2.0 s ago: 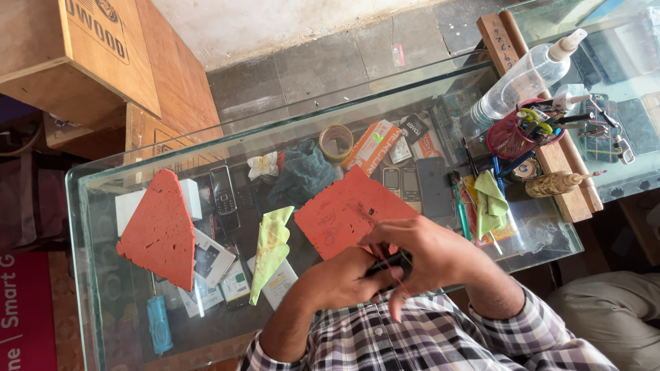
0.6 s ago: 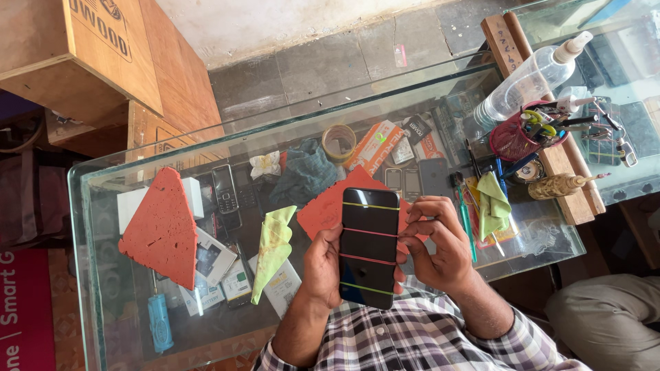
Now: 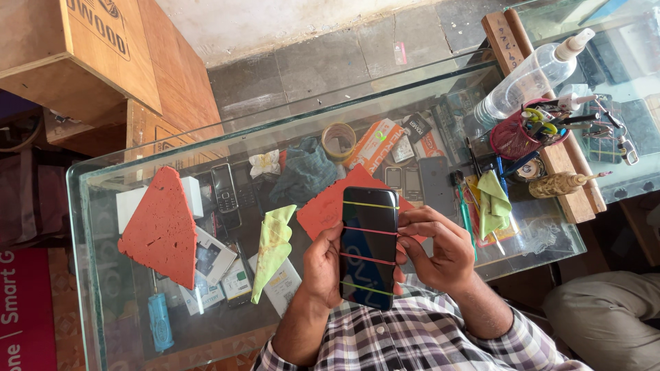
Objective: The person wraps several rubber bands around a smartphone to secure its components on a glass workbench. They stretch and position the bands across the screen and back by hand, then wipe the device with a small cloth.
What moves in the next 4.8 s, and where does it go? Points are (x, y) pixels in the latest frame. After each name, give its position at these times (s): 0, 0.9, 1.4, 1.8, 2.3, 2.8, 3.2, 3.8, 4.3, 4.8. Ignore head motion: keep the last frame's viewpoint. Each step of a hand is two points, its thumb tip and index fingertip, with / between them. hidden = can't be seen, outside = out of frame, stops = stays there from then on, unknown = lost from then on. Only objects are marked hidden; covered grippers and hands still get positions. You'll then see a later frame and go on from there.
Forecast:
black smartphone: (368, 247) (378, 266) (375, 261) (356, 229) (358, 251) (357, 253) (355, 253) (351, 250) (338, 242) (340, 245)
pink rubber band: (369, 231) (379, 255) (376, 246) (349, 225) (348, 249) (347, 251) (346, 250) (341, 247) (322, 240) (324, 244)
left hand: (339, 222)/(390, 228) (345, 220)/(411, 238) (337, 212)/(400, 225) (285, 253)/(353, 198) (263, 253)/(311, 216) (258, 252)/(307, 215) (259, 252)/(307, 214) (257, 243)/(303, 209) (246, 233)/(279, 206) (258, 235)/(286, 210)
right hand: (400, 236)/(404, 229) (416, 232)/(411, 214) (419, 235)/(413, 200) (360, 282)/(387, 207) (367, 286)/(385, 220) (368, 286)/(384, 224) (364, 286)/(378, 222) (362, 280)/(379, 220) (374, 276)/(377, 212) (369, 281)/(382, 215)

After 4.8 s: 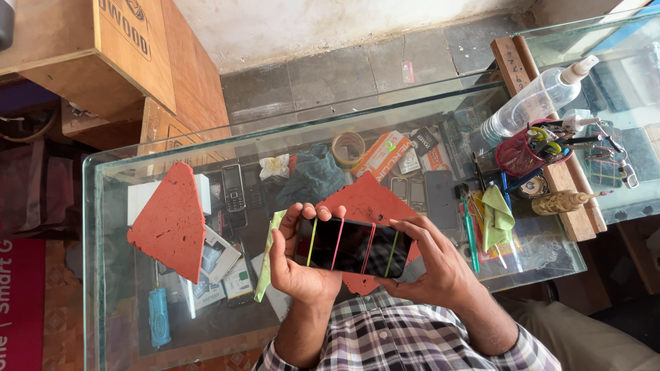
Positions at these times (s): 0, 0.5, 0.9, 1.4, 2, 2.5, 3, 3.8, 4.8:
black smartphone: (353, 246) (371, 260) (377, 261) (374, 260) (372, 259) (363, 242) (349, 235) (375, 243) (372, 247)
pink rubber band: (337, 244) (373, 259) (380, 260) (377, 260) (375, 257) (362, 242) (354, 238) hidden hidden
green rubber band: (390, 146) (390, 146) (390, 146) (390, 146) (390, 146) (390, 146) (390, 152) (386, 217) (397, 240)
left hand: (273, 231)/(302, 209) (307, 252)/(344, 226) (313, 259)/(353, 228) (307, 252)/(350, 229) (312, 247)/(344, 228) (348, 225)/(348, 215) (353, 223)/(352, 212) (387, 246)/(386, 230) (381, 250)/(379, 225)
right hand: (378, 284)/(395, 219) (367, 288)/(384, 229) (364, 292)/(390, 228) (363, 295)/(385, 228) (367, 295)/(384, 223) (367, 268)/(381, 212) (389, 151)/(391, 145) (396, 221)/(392, 221) (379, 283)/(384, 219)

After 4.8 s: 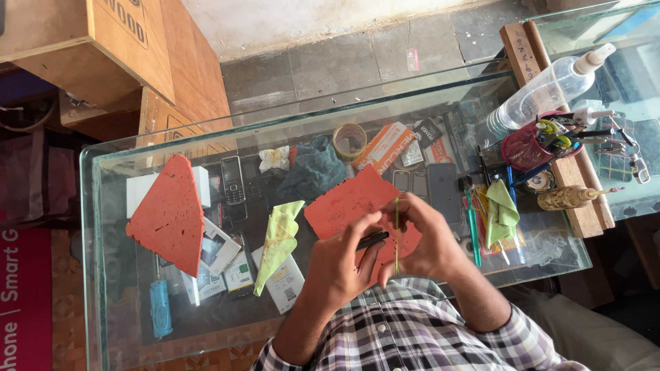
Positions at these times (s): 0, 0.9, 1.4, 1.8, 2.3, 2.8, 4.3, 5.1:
black smartphone: (371, 241) (348, 225) (351, 224) (353, 222) (387, 209) (396, 211) (385, 221) (371, 218)
pink rubber band: hidden (329, 222) (332, 220) (336, 220) (374, 212) (382, 217) hidden hidden
green rubber band: (397, 235) (349, 217) (352, 214) (354, 214) (389, 201) (398, 205) (397, 220) (382, 234)
yellow-green rubber band: hidden hidden hidden hidden hidden hidden (471, 189) (385, 214)
small light green cloth: (501, 211) (501, 211) (501, 211) (501, 211) (501, 211) (501, 211) (496, 174) (515, 196)
left hand: (381, 245)/(378, 219) (297, 207)/(301, 201) (300, 211)/(302, 200) (300, 205)/(306, 204) (335, 214)/(338, 209) (347, 221)/(349, 217) (390, 226)/(391, 209) (363, 209)/(360, 203)
right hand: (378, 278)/(384, 213) (405, 224)/(409, 220) (407, 221)/(408, 216) (410, 221)/(405, 212) (433, 200)/(436, 189) (441, 195)/(442, 179) (479, 192)/(483, 189) (417, 226)/(416, 218)

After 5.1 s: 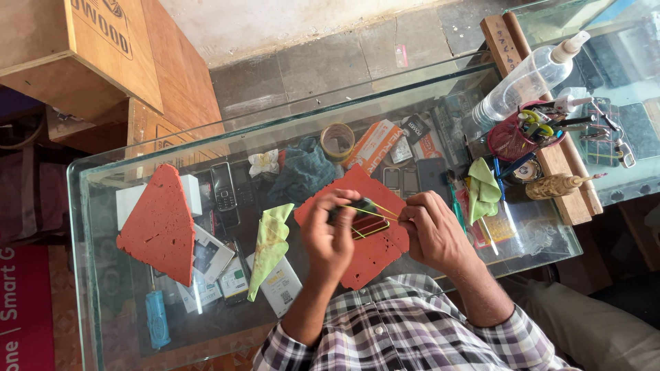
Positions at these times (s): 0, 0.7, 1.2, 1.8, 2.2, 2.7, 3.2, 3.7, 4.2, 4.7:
black smartphone: (359, 217) (340, 209) (340, 216) (341, 235) (335, 233) (338, 232) (339, 247) (325, 267) (251, 203) (255, 216)
pink rubber band: hidden (327, 205) (323, 210) (328, 229) (328, 229) (343, 230) (346, 245) (329, 268) (247, 202) (251, 216)
green rubber band: (367, 233) (337, 220) (336, 227) (335, 249) (330, 247) (331, 240) (329, 254) (316, 275) (246, 216) (251, 228)
yellow-green rubber band: (373, 212) (341, 211) (340, 216) (341, 236) (334, 238) (336, 235) (336, 250) (323, 272) (250, 209) (254, 221)
left hand: (351, 209)/(347, 203) (290, 192)/(298, 191) (285, 194)/(293, 192) (281, 225)/(280, 202) (305, 209)/(295, 193) (333, 209)/(330, 202) (341, 227)/(338, 219) (322, 248)/(323, 240) (209, 174)/(209, 167) (219, 189)/(221, 184)
right hand: (406, 222)/(404, 215) (387, 224)/(390, 222) (390, 242)/(387, 203) (405, 264)/(399, 221) (385, 265)/(385, 232) (467, 314)/(478, 315) (471, 231)/(476, 212) (485, 255)/(493, 239) (481, 257)/(490, 243) (479, 254)/(490, 243)

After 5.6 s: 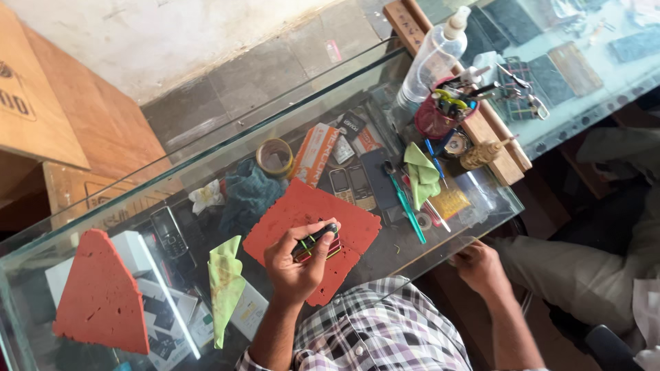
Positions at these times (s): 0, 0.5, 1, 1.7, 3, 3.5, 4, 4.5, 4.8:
black smartphone: (317, 243) (334, 235) (337, 237) (346, 242) (314, 233) (328, 234) (333, 243) (333, 239) (335, 235)
pink rubber band: hidden hidden hidden hidden (301, 232) (312, 232) (321, 243) (321, 238) (326, 235)
green rubber band: hidden hidden hidden hidden (314, 244) (327, 246) (332, 253) (332, 252) (334, 247)
yellow-green rubber band: hidden hidden hidden hidden (314, 235) (328, 236) (333, 247) (332, 241) (334, 237)
green rubber band: hidden (435, 209) (392, 217) (395, 223) (332, 226) (328, 228) (334, 234) (334, 233) (336, 227)
left hand: (327, 235)/(322, 226) (346, 228)/(341, 218) (353, 231)/(346, 223) (363, 238)/(356, 229) (264, 217)/(270, 211) (276, 217)/(284, 209) (279, 239)/(283, 224) (288, 233)/(283, 217) (294, 234)/(284, 213)
right hand: (455, 256)/(448, 244) (438, 215)/(440, 205) (410, 216)/(405, 208) (393, 228)/(398, 190) (388, 233)/(391, 226) (382, 234)/(384, 229) (390, 243)/(393, 239) (394, 238)/(395, 232) (393, 231)/(394, 228)

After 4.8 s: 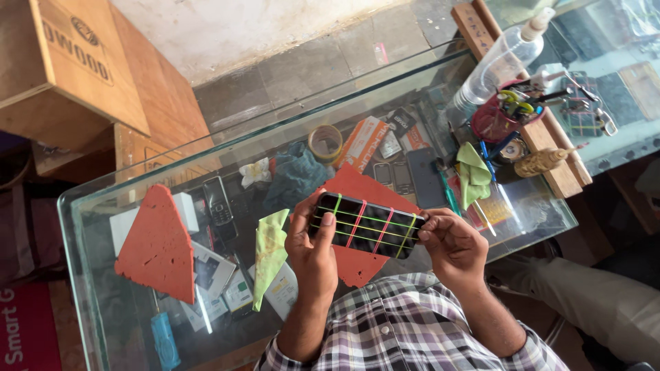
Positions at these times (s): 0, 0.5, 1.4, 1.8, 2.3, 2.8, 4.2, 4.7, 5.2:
black smartphone: (366, 226) (328, 256) (331, 259) (330, 258) (344, 260) (348, 262) (348, 251) stops
pink rubber band: (357, 224) (321, 255) (325, 258) (320, 251) (338, 252) (343, 255) (339, 238) stops
green rubber band: (363, 237) (326, 268) (329, 271) (323, 268) (335, 267) (340, 269) (340, 258) stops
yellow-green rubber band: (365, 227) (328, 256) (331, 259) (329, 258) (344, 260) (348, 262) (348, 251) stops
green rubber band: (368, 217) (330, 244) (333, 247) (338, 246) (355, 251) (360, 254) (360, 242) stops
left hand: (328, 218)/(320, 195) (288, 254)/(274, 233) (283, 262)/(281, 237) (253, 248)/(279, 219) (275, 228)/(311, 213) (282, 232)/(322, 211) (283, 213)/(313, 202) (281, 217)/(307, 210) (281, 218)/(311, 205)
right hand: (423, 232)/(424, 228) (385, 248)/(383, 247) (388, 253)/(384, 246) (388, 267)/(382, 239) (398, 288)/(387, 251) (399, 292)/(391, 254) (388, 296)/(386, 242) (387, 295)/(389, 238) (377, 302)/(384, 237)

